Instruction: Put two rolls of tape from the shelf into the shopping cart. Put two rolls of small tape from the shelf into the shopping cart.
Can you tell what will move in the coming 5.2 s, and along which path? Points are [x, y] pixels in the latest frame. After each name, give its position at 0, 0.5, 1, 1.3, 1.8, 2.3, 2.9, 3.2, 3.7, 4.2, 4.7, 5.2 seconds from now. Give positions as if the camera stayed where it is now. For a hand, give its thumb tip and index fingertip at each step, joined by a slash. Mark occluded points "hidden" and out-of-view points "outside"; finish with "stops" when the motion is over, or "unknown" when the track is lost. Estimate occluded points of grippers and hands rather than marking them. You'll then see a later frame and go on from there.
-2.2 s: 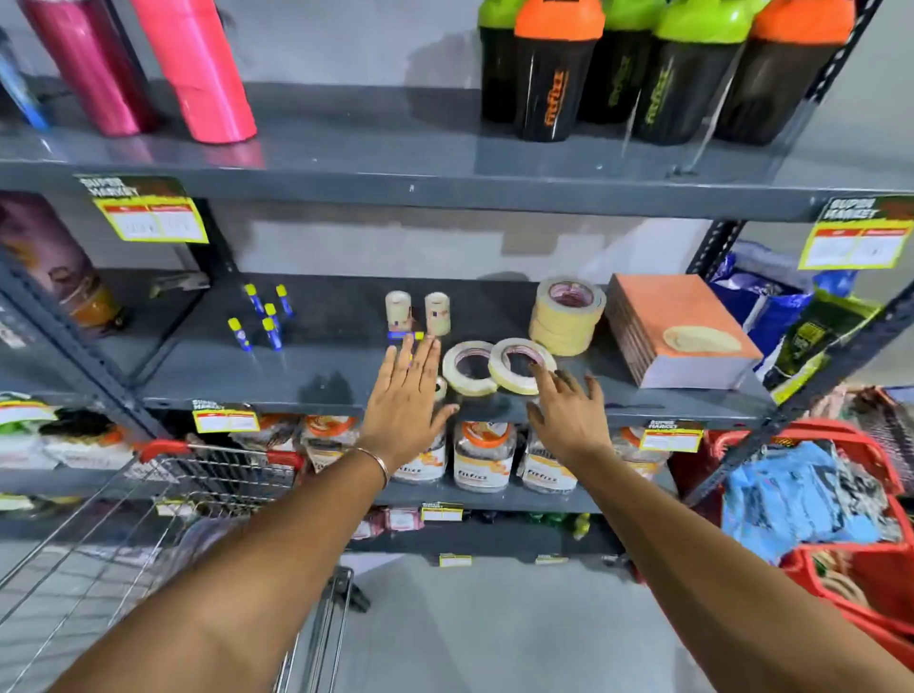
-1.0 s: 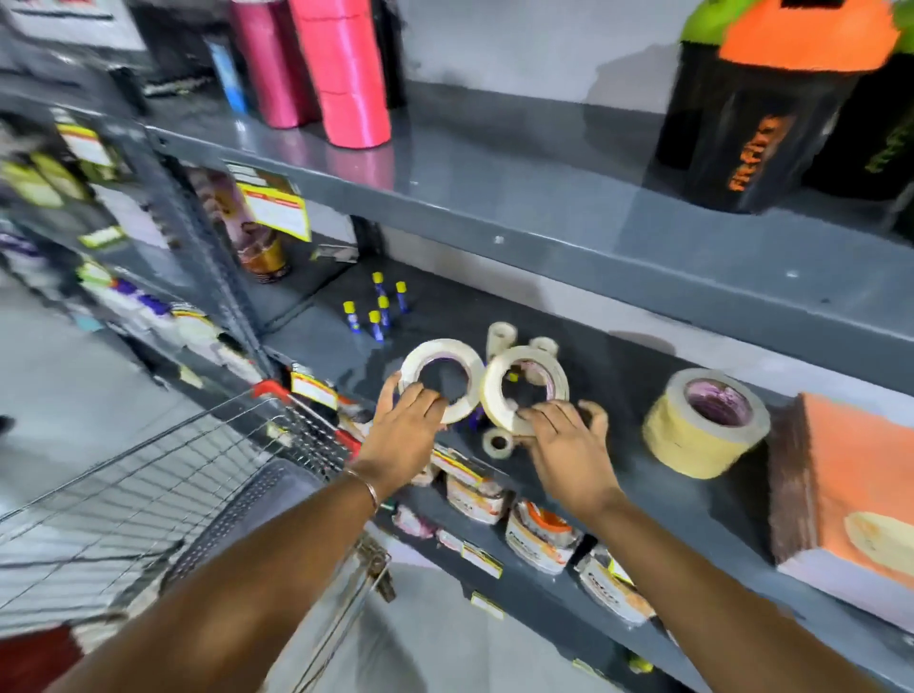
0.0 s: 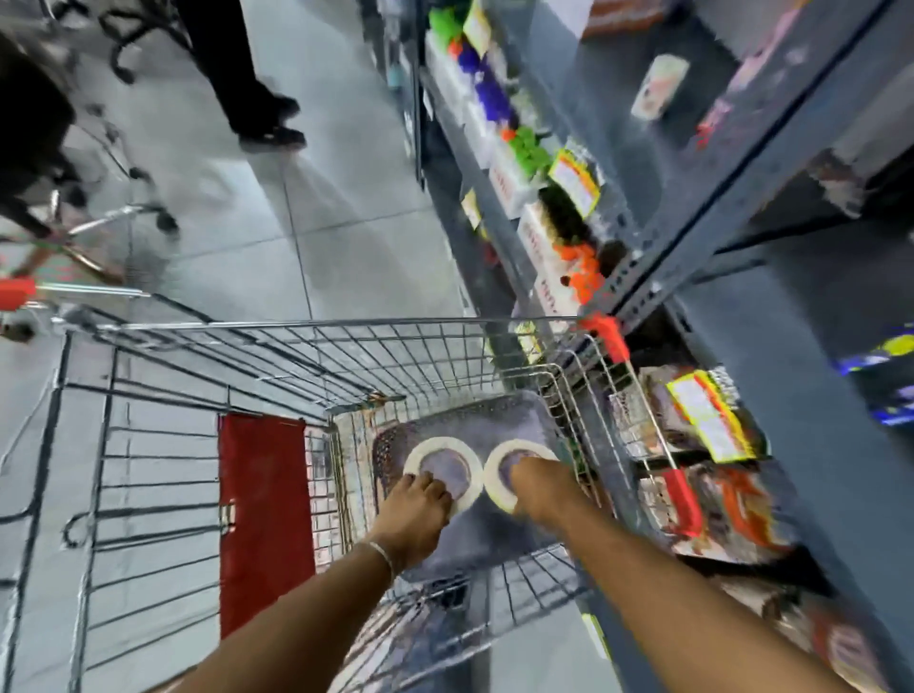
white masking tape roll: [443, 474] [459, 510] stops
white masking tape roll: [520, 474] [535, 498] [525, 495] stops
small clear tape roll: hidden hidden hidden outside outside outside outside [789, 469] hidden hidden hidden hidden
small clear tape roll: outside outside outside outside outside outside outside [875, 598] [505, 437] [434, 467] [431, 456] hidden
left hand: [425, 534]/[426, 520] [432, 566]/[432, 550] [460, 529]/[465, 514] [539, 491]/[554, 462] outside outside outside [781, 503]/[783, 472] [430, 470]/[417, 430] [400, 464]/[404, 455] [410, 475]/[408, 460] [675, 445]/[679, 426]
right hand: [517, 501]/[517, 479] [526, 515]/[526, 503] [524, 492]/[531, 488] [635, 487]/[632, 477] outside outside outside [885, 631]/outside [504, 444]/[505, 432] [431, 475]/[431, 454] [433, 456]/[437, 427] [705, 482]/[713, 442]

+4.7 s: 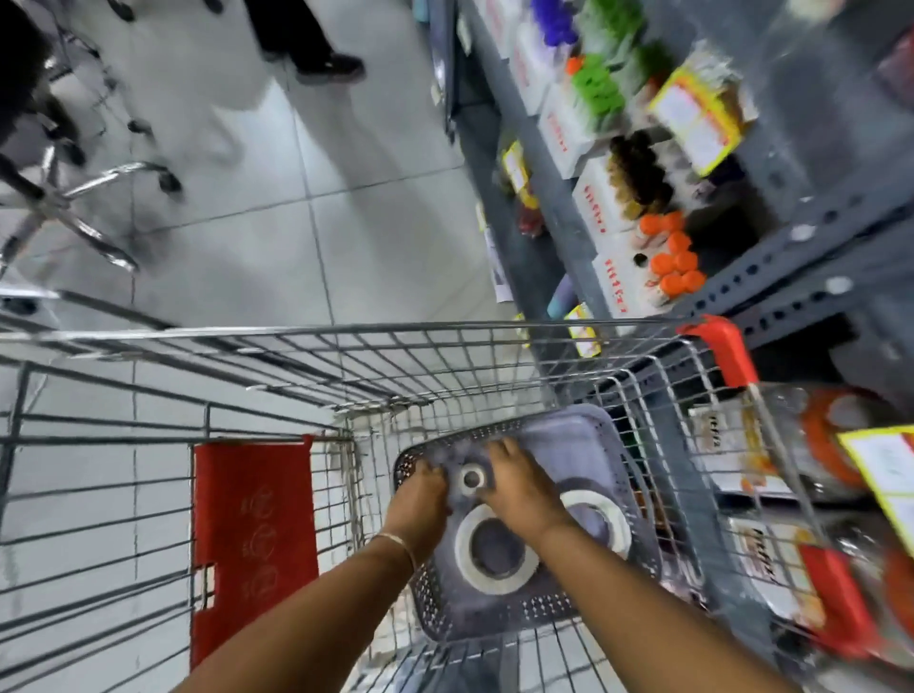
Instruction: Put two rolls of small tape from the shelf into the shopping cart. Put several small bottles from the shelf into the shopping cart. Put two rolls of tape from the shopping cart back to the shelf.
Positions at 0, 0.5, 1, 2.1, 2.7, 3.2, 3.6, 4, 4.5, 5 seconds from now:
white masking tape roll: [496, 547] [496, 547] [496, 547] [496, 547] [496, 547] [496, 547] [512, 541] [510, 542] [516, 523] [776, 539]
white masking tape roll: [588, 529] [588, 529] [588, 529] [588, 529] [588, 529] [588, 529] [588, 537] [585, 534] [591, 505] outside
small blue glue bottle with yellow cap: outside outside outside outside [525, 469] [526, 466] [510, 477] [510, 477] [510, 477] hidden
small blue glue bottle with yellow cap: outside outside outside outside [573, 474] [550, 466] [524, 478] [524, 478] [524, 478] hidden
left hand: [447, 503]/[444, 482] outside outside outside [529, 468]/[506, 486] [524, 471]/[513, 483] [535, 579]/[499, 500] [522, 580]/[506, 498] [530, 576]/[513, 469] outside/[817, 486]
right hand: [477, 483]/[482, 444] outside outside outside [556, 475]/[575, 476] [538, 472]/[553, 467] [583, 556]/[575, 482] [602, 586]/[572, 481] [594, 560]/[603, 446] outside

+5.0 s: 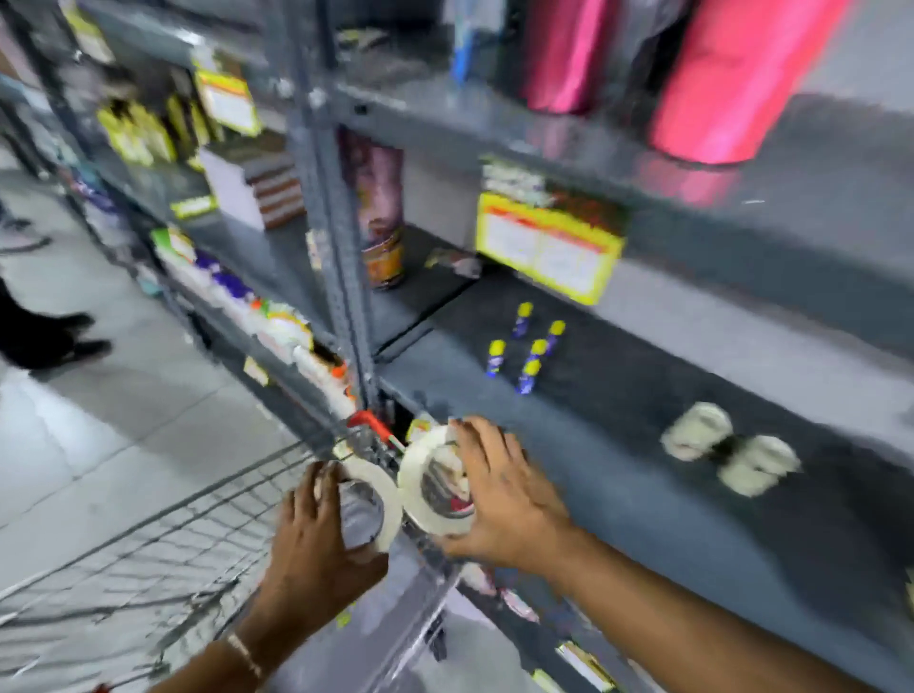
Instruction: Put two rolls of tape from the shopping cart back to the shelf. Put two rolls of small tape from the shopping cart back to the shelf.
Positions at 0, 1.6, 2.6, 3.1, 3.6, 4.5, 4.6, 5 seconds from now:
white masking tape roll: [358, 510] outside outside stops
white masking tape roll: [441, 480] outside outside stops
left hand: [383, 565]/[337, 477] outside unknown
right hand: [439, 543]/[456, 421] outside unknown

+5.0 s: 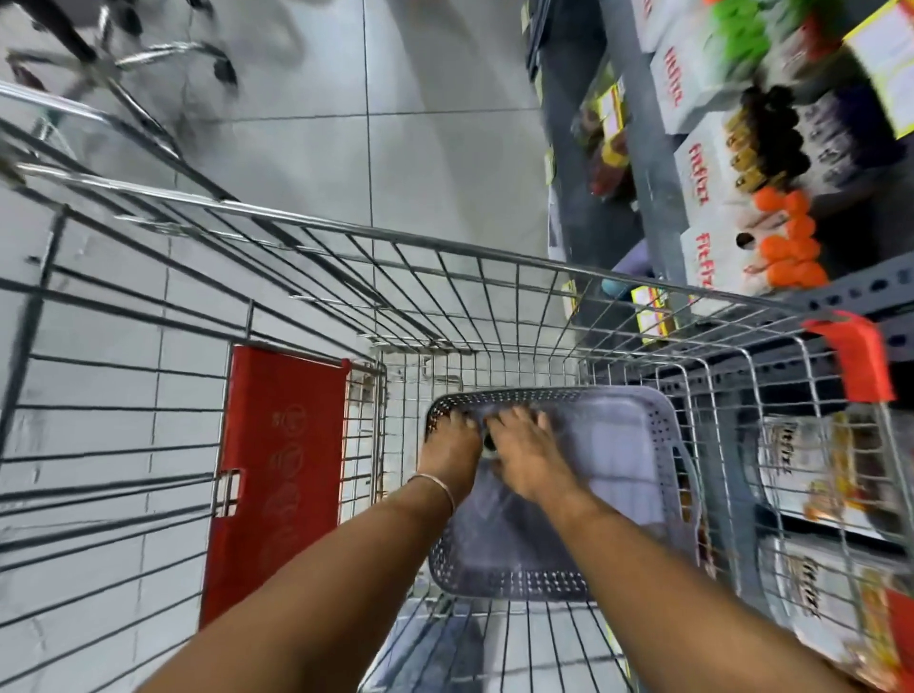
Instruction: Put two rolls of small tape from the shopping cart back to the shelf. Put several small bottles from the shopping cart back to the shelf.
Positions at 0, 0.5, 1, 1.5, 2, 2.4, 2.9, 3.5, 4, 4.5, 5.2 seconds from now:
small clear tape roll: [504, 444] [514, 432] outside hidden hidden hidden hidden hidden hidden hidden hidden
left hand: [455, 451]/[470, 423] [470, 441]/[484, 420] outside unknown
right hand: [501, 457]/[487, 421] [518, 448]/[518, 413] outside unknown

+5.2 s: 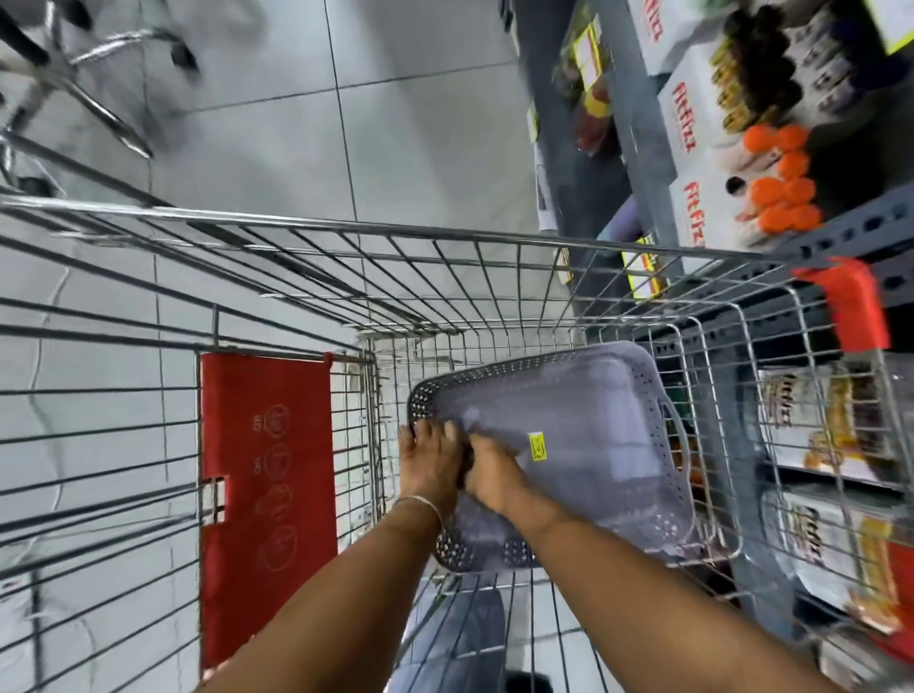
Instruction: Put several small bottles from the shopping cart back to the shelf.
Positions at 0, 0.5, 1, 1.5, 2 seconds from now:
small blue glue bottle with yellow cap: hidden [485, 428] [676, 409] hidden hidden
small blue glue bottle with yellow cap: hidden [497, 425] [739, 428] hidden hidden
left hand: [449, 463]/[446, 420] [481, 451]/[476, 413] [645, 419]/[655, 432] outside outside
right hand: [462, 472]/[457, 451] [489, 446]/[486, 437] [658, 435]/[680, 421] outside outside

